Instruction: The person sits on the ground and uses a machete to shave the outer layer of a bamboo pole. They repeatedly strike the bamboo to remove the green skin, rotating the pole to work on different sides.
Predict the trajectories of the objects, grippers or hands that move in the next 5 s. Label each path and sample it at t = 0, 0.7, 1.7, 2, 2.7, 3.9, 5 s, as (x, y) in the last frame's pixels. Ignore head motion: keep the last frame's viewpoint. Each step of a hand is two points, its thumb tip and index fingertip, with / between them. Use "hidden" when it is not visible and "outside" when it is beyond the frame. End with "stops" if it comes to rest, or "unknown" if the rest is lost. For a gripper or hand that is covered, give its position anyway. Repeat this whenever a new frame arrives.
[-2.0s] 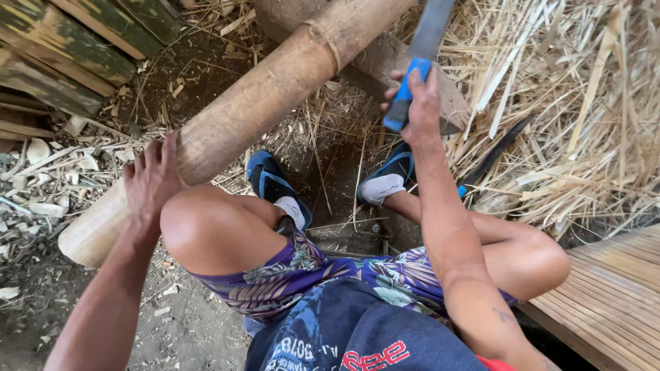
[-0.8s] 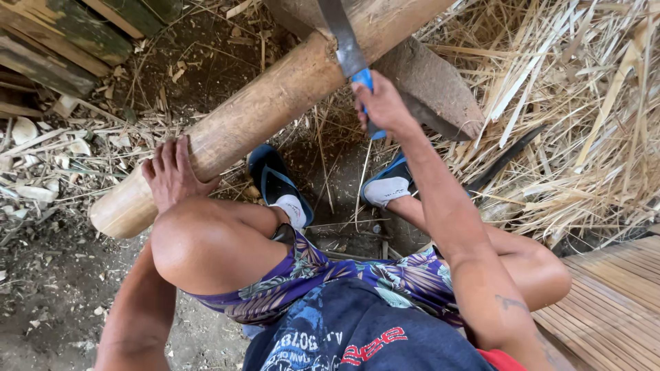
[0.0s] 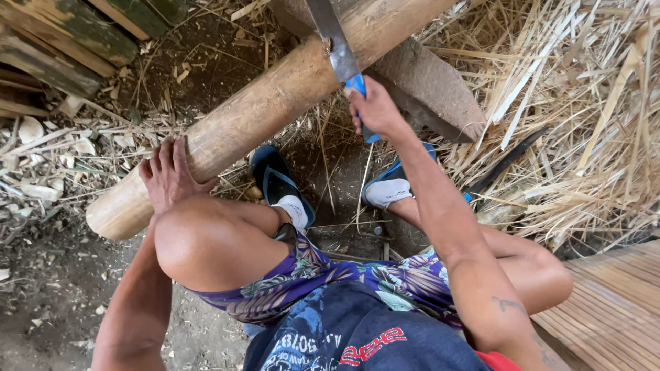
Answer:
thick bamboo pole: (260, 109) (254, 110) (288, 104) (288, 104) (288, 104) (277, 111) (260, 104)
machete with a blue handle: (342, 58) (364, 51) (299, 90) (301, 84) (302, 85) (341, 121) (420, 41)
thin bamboo strip: hidden hidden outside (283, 6) (480, 172) hidden hidden
left hand: (214, 184)/(179, 136) (210, 180)/(173, 130) (268, 32)/(245, 3) outside/(268, 5) outside (242, 171)/(213, 113) (246, 164)/(209, 98)
right hand: (349, 89)/(350, 91) (365, 78)/(358, 89) (313, 115)/(322, 121) (316, 115)/(319, 115) (320, 121)/(326, 114) (385, 132)/(404, 129) (413, 86)/(424, 96)

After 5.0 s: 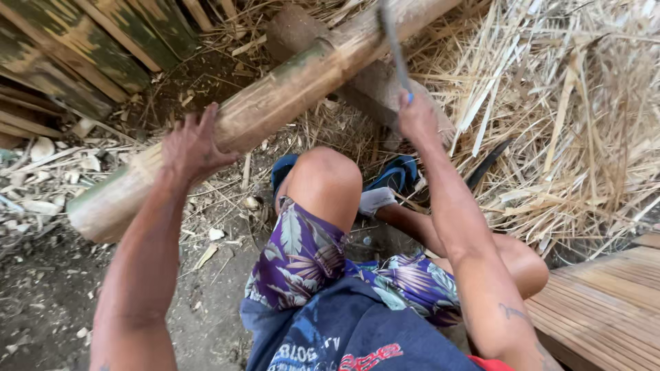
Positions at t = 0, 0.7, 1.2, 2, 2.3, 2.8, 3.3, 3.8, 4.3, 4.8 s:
thick bamboo pole: (258, 110) (258, 106) (261, 107) (268, 114) (273, 111) (272, 110) (279, 120) (277, 119) (282, 122) (288, 119)
machete with a blue handle: (398, 57) (371, 68) (356, 72) (361, 80) (431, 54) (362, 77) (400, 69) (353, 97) (336, 126) (454, 56)
left hand: (243, 162)/(213, 102) (245, 163)/(215, 105) (250, 164)/(222, 109) (255, 165)/(229, 112) (258, 167)/(234, 115) (258, 164)/(237, 117) (257, 169)/(234, 122) (260, 167)/(233, 113) (269, 172)/(238, 118) (272, 177)/(242, 121)
right hand: (395, 95)/(405, 105) (389, 100)/(402, 108) (377, 108)/(393, 116) (376, 117)/(396, 119) (423, 88)/(427, 105) (380, 113)/(400, 116) (418, 110)/(425, 120) (383, 134)/(402, 134) (378, 141)/(399, 137) (447, 88)/(443, 111)

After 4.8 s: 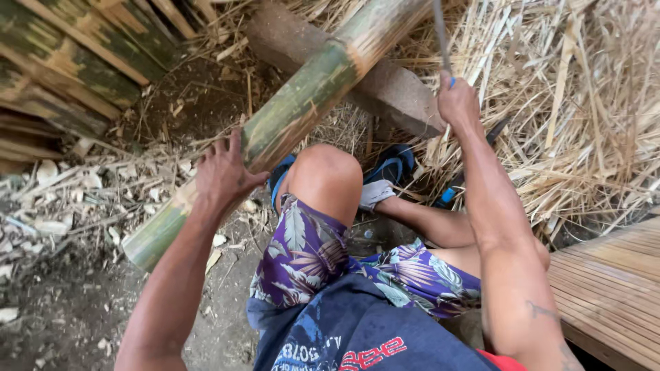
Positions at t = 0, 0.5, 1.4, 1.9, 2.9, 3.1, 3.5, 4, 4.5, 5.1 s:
thick bamboo pole: (278, 122) (284, 118) (251, 103) (250, 109) (260, 108) (256, 110) (261, 112) (261, 111) (260, 110) (270, 121)
machete with a blue handle: (442, 41) (362, 80) (306, 113) (408, 34) (386, 47) (309, 109) (344, 73) (335, 85) (329, 90) (400, 55)
left hand: (267, 181)/(232, 128) (271, 179)/(238, 125) (244, 158)/(206, 105) (247, 159)/(209, 108) (248, 161)/(212, 112) (251, 164)/(211, 113) (258, 164)/(221, 115) (256, 164)/(225, 118) (256, 162)/(231, 121) (242, 159)/(225, 126)
right hand: (438, 75)/(436, 98) (391, 111)/(410, 113) (347, 130)/(368, 120) (405, 60)/(410, 81) (398, 90)/(406, 104) (351, 131)/(372, 122) (370, 113)/(388, 114) (366, 121)/(387, 119) (366, 122)/(388, 117) (412, 105)/(424, 108)

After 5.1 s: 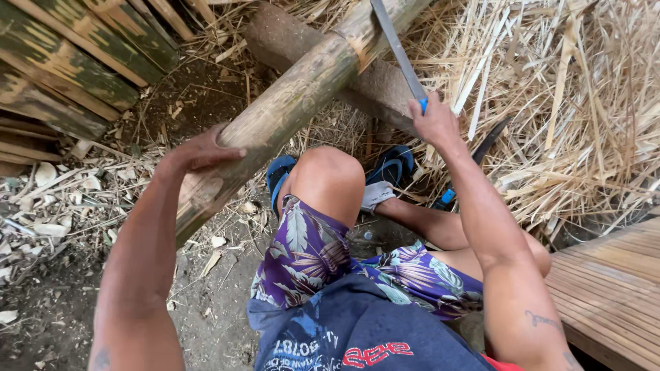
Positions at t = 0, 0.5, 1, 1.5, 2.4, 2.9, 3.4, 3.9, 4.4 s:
thick bamboo pole: (270, 118) (268, 111) (264, 118) (271, 120) (270, 120) (270, 112) (275, 113) (289, 117) (292, 116)
machete with a blue handle: (399, 54) (347, 83) (359, 71) (359, 66) (333, 110) (321, 112) (415, 49) (329, 131) (430, 50)
left hand: (242, 156)/(226, 124) (245, 166)/(217, 114) (251, 171)/(214, 119) (259, 177)/(218, 124) (262, 175)/(223, 122) (259, 167)/(228, 120) (266, 166)/(233, 119) (273, 168)/(238, 115) (278, 172)/(242, 123)
right hand: (411, 103)/(424, 106) (373, 124)/(389, 123) (386, 114)/(401, 117) (385, 105)/(399, 112) (376, 126)/(394, 126) (363, 135)/(382, 131) (421, 86)/(421, 104) (374, 150)/(392, 140) (431, 85)/(434, 103)

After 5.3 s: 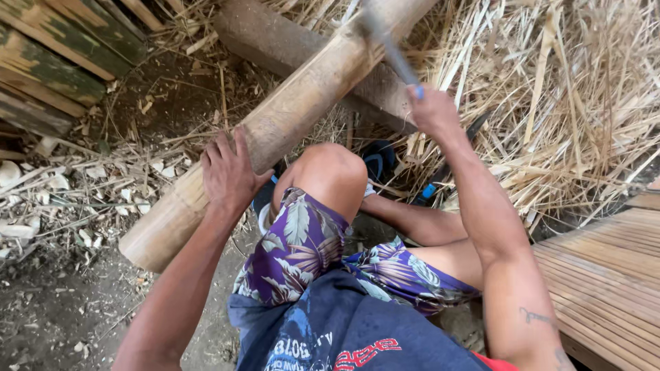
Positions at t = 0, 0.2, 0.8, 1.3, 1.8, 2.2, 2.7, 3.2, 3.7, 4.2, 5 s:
thick bamboo pole: (284, 116) (282, 117) (289, 117) (291, 122) (301, 112) (312, 114) (233, 153) (212, 142) (222, 153) (225, 142) (225, 119)
machete with a blue handle: (394, 56) (326, 118) (358, 68) (403, 58) (413, 48) (390, 51) (317, 55) (257, 43) (215, 40) (252, 49) (328, 30)
left hand: (271, 175)/(233, 125) (271, 173)/(236, 125) (272, 173)/(246, 132) (275, 183)/(249, 138) (308, 117)/(287, 75) (303, 117)/(303, 117) (211, 211)/(182, 172) (235, 166)/(218, 120) (238, 188)/(202, 138) (216, 187)/(192, 137) (212, 173)/(174, 119)
right hand: (408, 89)/(416, 102) (368, 132)/(386, 129) (392, 107)/(412, 113) (421, 80)/(435, 90) (407, 99)/(412, 104) (384, 106)/(403, 107) (344, 101)/(360, 86) (294, 74)/(302, 51) (258, 57)/(262, 47) (294, 89)/(298, 67) (341, 60)/(345, 57)

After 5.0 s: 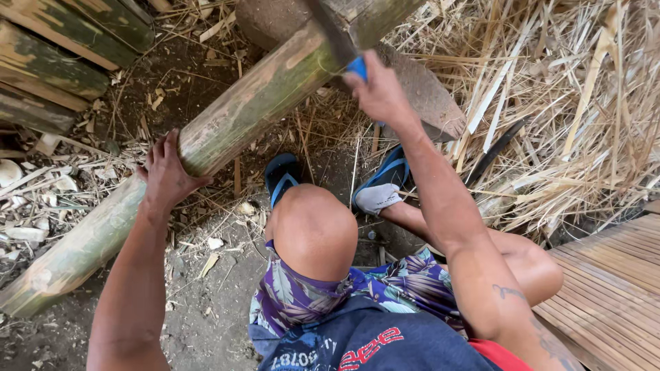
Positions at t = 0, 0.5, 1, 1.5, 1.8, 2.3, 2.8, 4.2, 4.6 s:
machete with a blue handle: (338, 39) (420, 20) (436, 18) (461, 14) (380, 28) (381, 23) (428, 9) outside (334, 34)
right hand: (352, 73)/(356, 70) (409, 35)/(411, 38) (420, 17)/(421, 18) (440, 11)/(439, 13) (375, 52)/(378, 52) (377, 43)/(376, 46) (417, 18)/(421, 21) (428, 13)/(428, 19) (345, 82)/(355, 76)

